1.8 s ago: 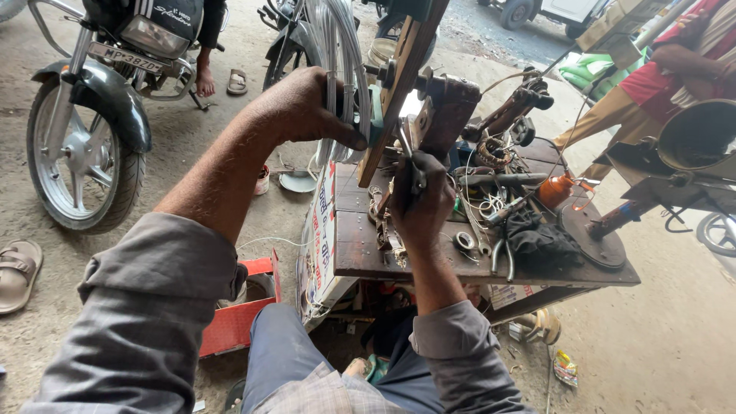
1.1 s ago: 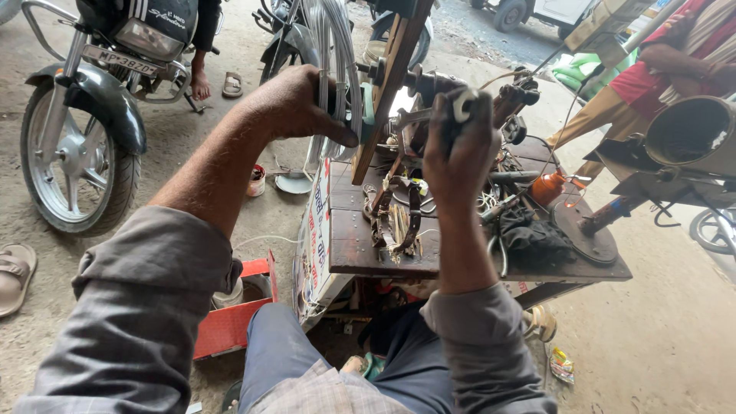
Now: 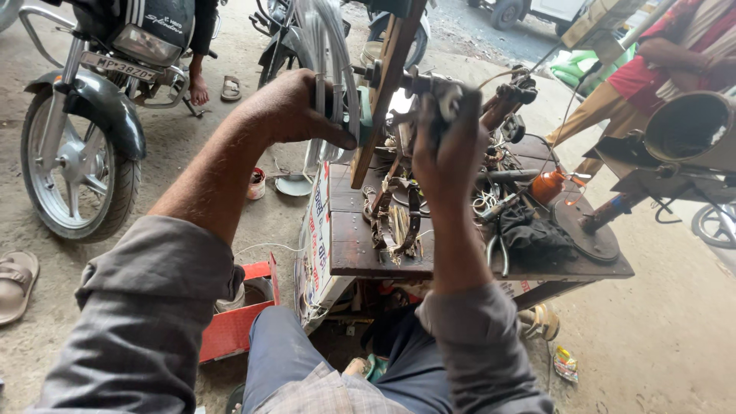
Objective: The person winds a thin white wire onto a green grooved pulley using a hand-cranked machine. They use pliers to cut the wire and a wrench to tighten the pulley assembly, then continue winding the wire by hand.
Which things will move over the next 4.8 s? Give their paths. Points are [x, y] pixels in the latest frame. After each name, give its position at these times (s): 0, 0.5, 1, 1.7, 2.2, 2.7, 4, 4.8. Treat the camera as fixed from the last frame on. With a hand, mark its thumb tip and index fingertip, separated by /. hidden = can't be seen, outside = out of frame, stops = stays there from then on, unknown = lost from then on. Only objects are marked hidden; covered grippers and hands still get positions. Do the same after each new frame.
coil of white wire: [330, 80] [334, 82] [330, 88] [332, 88] [336, 98] [325, 99] stops
steel wrench with green band: [416, 113] [397, 148] [402, 100] [397, 151] [404, 136] [460, 130] [451, 223] [446, 224]
left hand: [350, 148]/[345, 115] [349, 149]/[340, 118] [351, 149]/[345, 120] [349, 150]/[343, 117] [349, 147]/[342, 114] [342, 149]/[341, 117] [350, 71]/[343, 76] [356, 71]/[347, 78]
right hand: [430, 92]/[438, 93] [398, 169]/[409, 167] [410, 70]/[423, 68] [396, 167]/[408, 167] [410, 137]/[419, 136] [476, 117]/[485, 115] [450, 243]/[451, 227] [308, 161]/[336, 141]

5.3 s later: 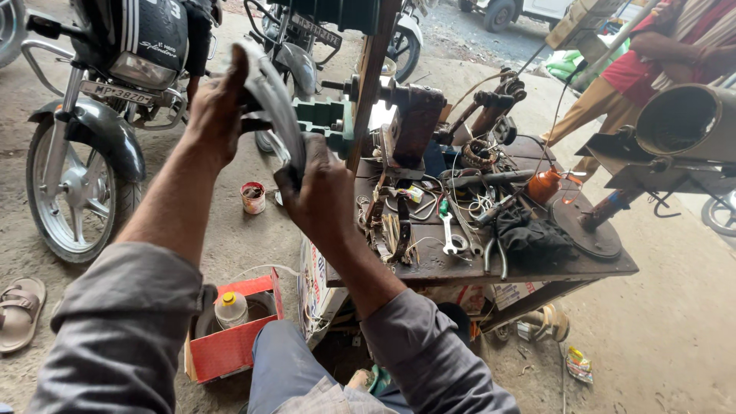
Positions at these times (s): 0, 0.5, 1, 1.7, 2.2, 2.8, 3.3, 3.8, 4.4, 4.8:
coil of white wire: [274, 109] [241, 194] [217, 203] [85, 212] [122, 197] [27, 143] [45, 104] [159, 126] [171, 72] outside
left hand: [235, 54]/[252, 78] [233, 218]/[225, 209] [146, 163]/[135, 155] outside [23, 151]/[23, 96] outside outside/[73, 14] [98, 40]/[169, 90] outside/[190, 10] outside
right hand: [285, 165]/[303, 145] [299, 230]/[302, 218] [290, 220]/[286, 217] [204, 212]/[190, 212] [206, 225]/[202, 214] [132, 195]/[123, 186] [131, 161]/[133, 180] [191, 181]/[196, 190] [179, 141]/[189, 155] outside/[69, 10]

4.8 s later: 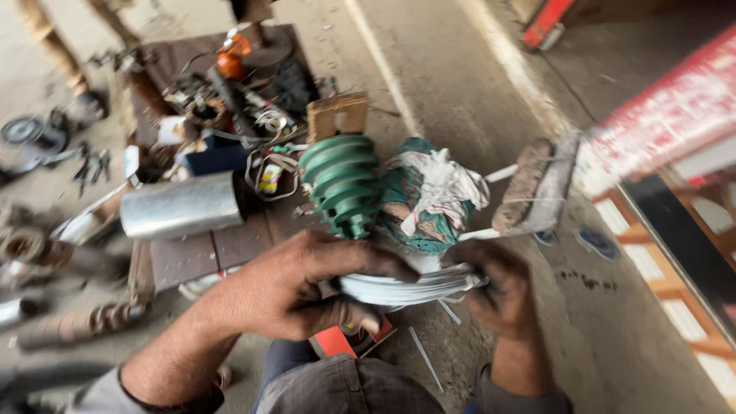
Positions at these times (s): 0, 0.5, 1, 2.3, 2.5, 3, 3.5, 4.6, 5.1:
coil of white wire: [408, 284] [399, 128] [394, 130] [402, 114] [398, 105] [395, 104] [396, 120] [388, 123] [409, 125]
thin white wire strand: hidden [326, 263] [326, 263] [326, 263] [326, 263] [326, 263] [365, 260] [330, 272] [318, 292]
left hand: [374, 325]/[406, 274] [350, 132]/[413, 116] [356, 127]/[401, 100] [402, 116]/[400, 98] [397, 115]/[396, 96] [393, 119]/[394, 97] [389, 121]/[402, 101] [400, 139]/[405, 124] [418, 136]/[419, 123]
right hand: [462, 285]/[454, 259] [438, 125]/[447, 108] [397, 149]/[424, 129] [398, 137]/[409, 124] [400, 133]/[413, 114] [397, 133]/[410, 107] [418, 150]/[423, 143] [405, 209]/[413, 201] [342, 238]/[346, 233]

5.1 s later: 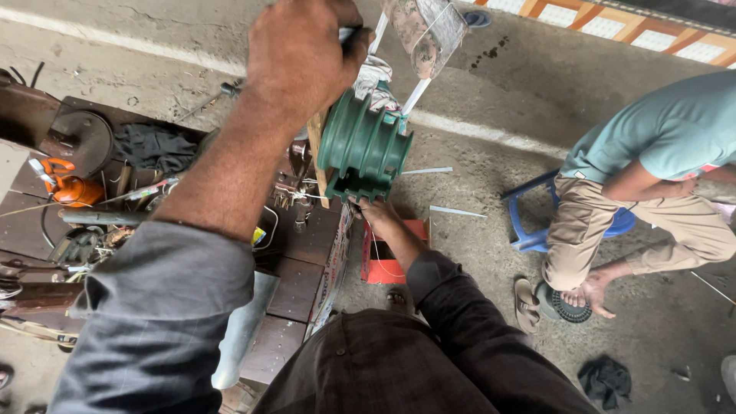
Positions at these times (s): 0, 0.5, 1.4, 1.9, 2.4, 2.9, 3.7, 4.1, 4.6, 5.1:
coil of white wire: [347, 34] hidden hidden hidden hidden [357, 20] stops
thin white wire strand: [377, 251] [388, 255] [355, 141] [354, 149] [357, 145] [344, 139] [344, 143] [359, 147] [358, 141] [356, 124]
left hand: [366, 35]/[352, 24] [380, 25]/[356, 21] [377, 25]/[356, 19] [381, 27]/[361, 21] [377, 25]/[356, 16] [379, 24]/[361, 17] stops
right hand: [351, 198]/[349, 192] [359, 181]/[358, 180] [388, 87]/[398, 92] [337, 229]/[338, 227] [369, 171]/[365, 170] [375, 78]/[401, 70] [378, 98]/[404, 90] [332, 231]/[342, 240] [429, 85]/[406, 90] [364, 198]/[359, 187]

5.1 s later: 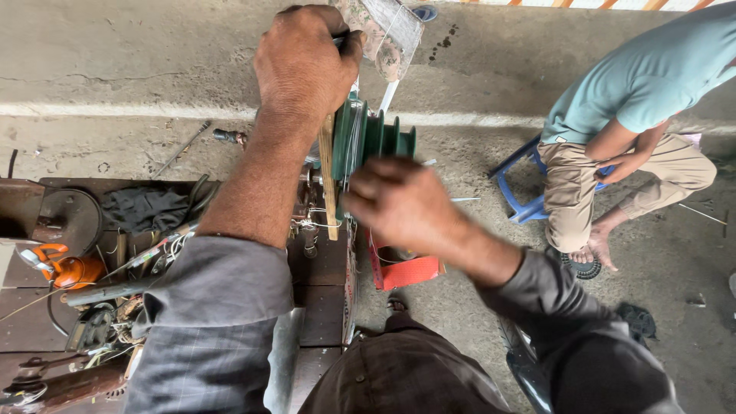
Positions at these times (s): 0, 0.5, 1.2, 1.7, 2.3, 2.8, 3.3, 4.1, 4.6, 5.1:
thin white wire strand: [353, 140] [354, 161] [349, 158] [348, 153] [350, 157] [350, 159] [350, 154] [349, 155] [351, 162] [349, 164]
right hand: [375, 208]/[370, 199] [354, 229]/[364, 232] [368, 180]/[362, 182] [362, 99]/[386, 81] [358, 240]/[360, 238] [360, 200]/[358, 206] [363, 103]/[383, 94] [367, 85]/[384, 79] [355, 247]/[358, 250] [358, 217]/[361, 207]

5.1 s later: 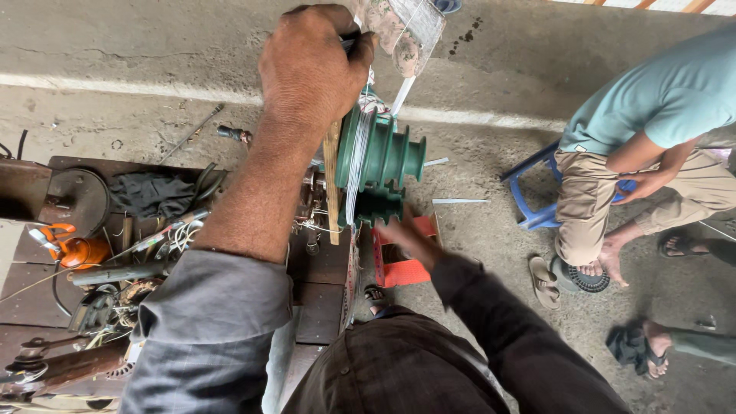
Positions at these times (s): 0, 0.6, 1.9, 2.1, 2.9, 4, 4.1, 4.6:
right hand: [363, 217]/[367, 206] [396, 119]/[384, 120] [390, 125]/[413, 115] [397, 121]/[391, 120] [368, 173]/[368, 172] [378, 215]/[370, 210] [378, 187]/[380, 177] [347, 271]/[358, 273]

